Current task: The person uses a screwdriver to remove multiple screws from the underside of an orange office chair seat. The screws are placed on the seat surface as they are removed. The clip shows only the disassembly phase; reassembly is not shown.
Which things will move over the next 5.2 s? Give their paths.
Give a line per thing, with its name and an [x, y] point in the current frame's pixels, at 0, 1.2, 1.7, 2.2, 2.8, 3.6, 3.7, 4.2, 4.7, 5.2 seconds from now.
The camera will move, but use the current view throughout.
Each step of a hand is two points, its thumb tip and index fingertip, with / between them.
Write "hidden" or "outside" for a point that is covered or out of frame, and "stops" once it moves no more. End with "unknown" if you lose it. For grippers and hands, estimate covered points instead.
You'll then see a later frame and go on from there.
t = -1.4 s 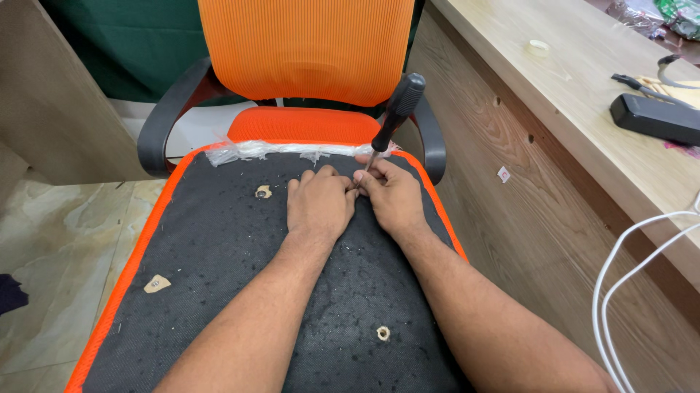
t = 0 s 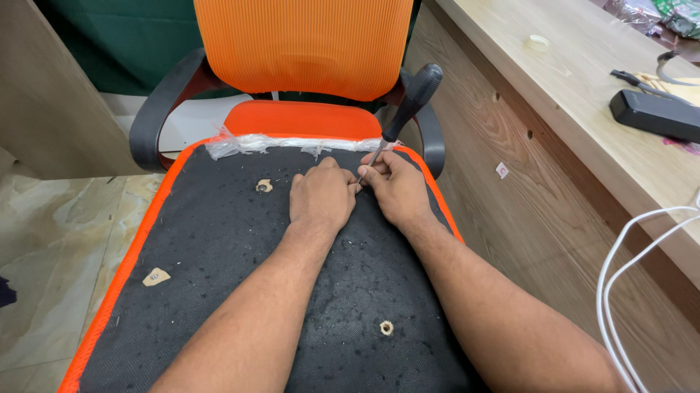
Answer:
black-handled screwdriver: [398, 122] [390, 118] [388, 120] [389, 120] [373, 119] [370, 122] [367, 122] [382, 114] [392, 114] [389, 117]
left hand: [359, 185]/[352, 184] [359, 187]/[355, 186] [357, 186]/[352, 181] [353, 182]/[346, 178] [344, 186]/[334, 182] [343, 185]/[333, 181] [344, 185]/[334, 181] [348, 181]/[343, 178] [355, 186]/[346, 183] [357, 184]/[350, 183]
right hand: [363, 169]/[365, 164] [384, 129]/[378, 119] [370, 145]/[373, 131] [370, 139]/[370, 126] [354, 143]/[357, 120] [350, 148]/[350, 126] [349, 148]/[347, 130] [361, 151]/[359, 133] [366, 151]/[366, 137] [367, 153]/[366, 139]

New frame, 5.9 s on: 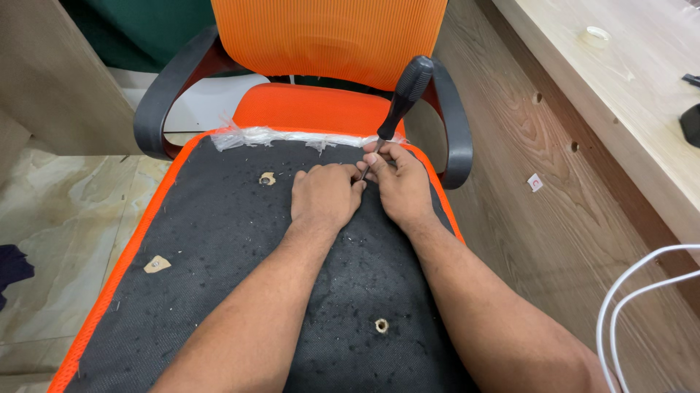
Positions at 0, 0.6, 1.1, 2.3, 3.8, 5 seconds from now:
right hand: [371, 155]/[365, 150] [369, 157]/[366, 145] [372, 154]/[369, 148] [373, 155]/[370, 150] [378, 138]/[371, 125] [390, 128]/[389, 107]

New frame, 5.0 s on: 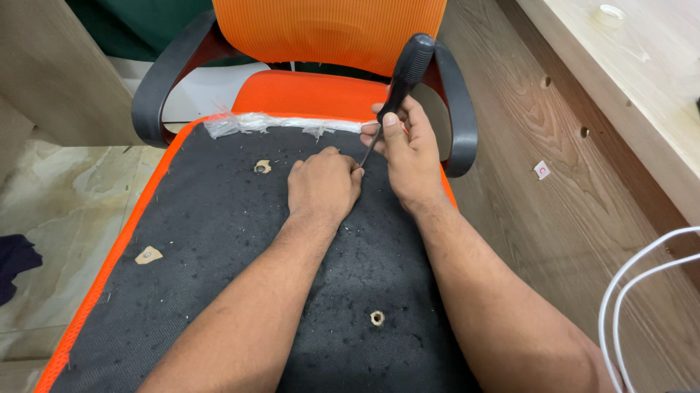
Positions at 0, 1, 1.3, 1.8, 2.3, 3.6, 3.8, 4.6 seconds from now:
left hand: [361, 175]/[350, 175] [363, 205]/[342, 165] [365, 208]/[342, 169] [367, 208]/[346, 168] [368, 208]/[354, 172] [360, 202]/[356, 171] stops
right hand: [390, 113]/[389, 92] [389, 123]/[393, 103] [386, 123]/[387, 105] [394, 121]/[401, 101] [368, 146]/[369, 139] [373, 142]/[376, 134] stops

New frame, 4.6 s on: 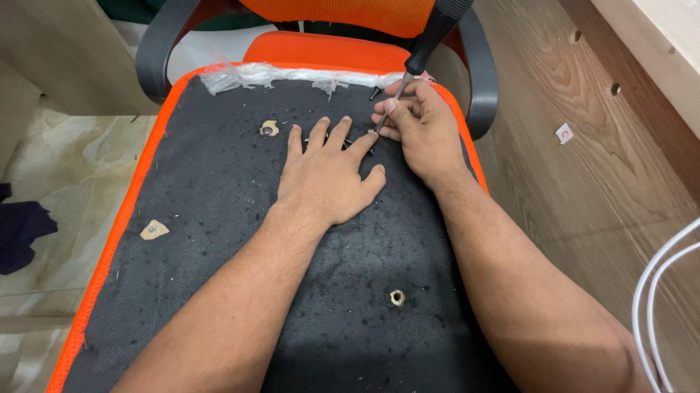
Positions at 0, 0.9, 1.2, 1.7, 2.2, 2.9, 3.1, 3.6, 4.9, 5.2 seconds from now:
black-handled screwdriver: [419, 57] [418, 65] [406, 61] [400, 66] [399, 57] [411, 50] [408, 46] [404, 56] [424, 66] [416, 64]
left hand: [377, 172]/[367, 134] [378, 171]/[357, 128] [378, 166]/[363, 127] [384, 141]/[366, 139] [378, 143]/[363, 140] [375, 143]/[365, 140] [376, 142]/[366, 138] [373, 149]/[369, 139] [368, 153]/[364, 132] [368, 154]/[364, 133]
right hand: [391, 100]/[389, 93] [392, 104]/[387, 94] [387, 104]/[377, 99] [380, 115]/[375, 103] [385, 80]/[400, 49] [405, 67]/[400, 51] [403, 67]/[398, 52] [397, 74]/[399, 53] [392, 95]/[394, 83] [387, 97]/[390, 89]

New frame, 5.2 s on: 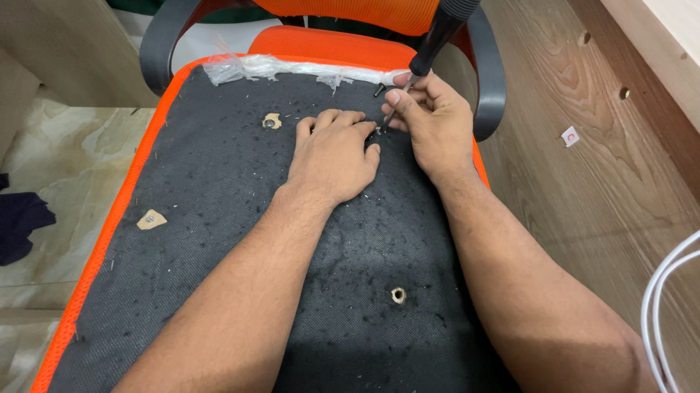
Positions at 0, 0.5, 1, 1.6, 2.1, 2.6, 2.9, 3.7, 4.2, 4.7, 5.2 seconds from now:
black-handled screwdriver: [424, 59] [413, 59] [411, 54] [391, 49] [431, 48] [408, 48] [414, 46] [418, 46] [326, 99] [313, 131] [310, 130]
left hand: [373, 149]/[369, 128] [372, 151]/[368, 129] [387, 136]/[373, 129] [385, 135]/[368, 132] [380, 158]/[366, 123] [386, 173]/[364, 126] [386, 171]/[360, 124] [382, 170]/[357, 120] [354, 137]/[341, 102] [345, 148]/[335, 127] [343, 145]/[336, 129]
right hand: [394, 92]/[397, 84] [387, 93]/[384, 88] [385, 102]/[380, 89] [380, 80]/[395, 62] [421, 69]/[421, 49] [398, 75]/[405, 55] [410, 66]/[400, 54] [397, 106]/[389, 98] [370, 135]/[358, 129] [384, 129]/[389, 105] [380, 128]/[389, 105]

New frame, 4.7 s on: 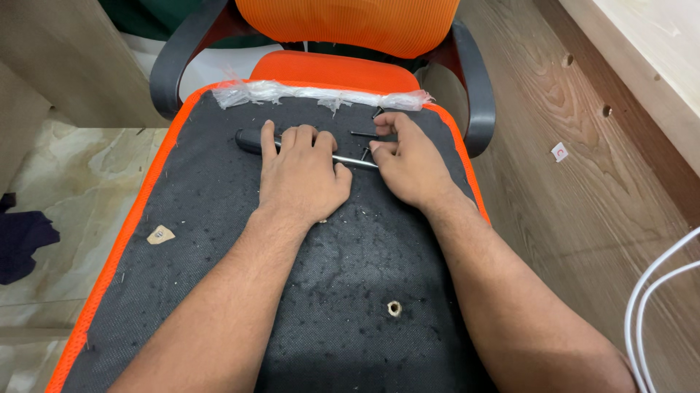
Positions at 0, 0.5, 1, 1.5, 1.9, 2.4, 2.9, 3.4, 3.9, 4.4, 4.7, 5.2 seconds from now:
black-handled screwdriver: [306, 151] [304, 150] [295, 141] [446, 83] [436, 87] [423, 87] [413, 85] [410, 85] [400, 74] [400, 71] [401, 70] [409, 68]
left hand: [338, 166]/[328, 147] [336, 164]/[329, 149] [334, 154]/[334, 146] [389, 194]/[378, 152] [384, 188]/[362, 146] [383, 188]/[362, 145] [383, 179]/[367, 143] [379, 154]/[362, 151] [377, 157]/[364, 150] [377, 154]/[366, 149] stops
right hand: [375, 148]/[378, 125] [370, 147]/[379, 125] [349, 158]/[346, 145] [412, 115]/[403, 113] [400, 119]/[395, 115] [390, 121]/[389, 120] [381, 125]/[387, 126] [377, 128]/[389, 132] [391, 97]/[410, 74] [389, 91]/[394, 73] [388, 93]/[391, 73] [395, 87]/[407, 70]

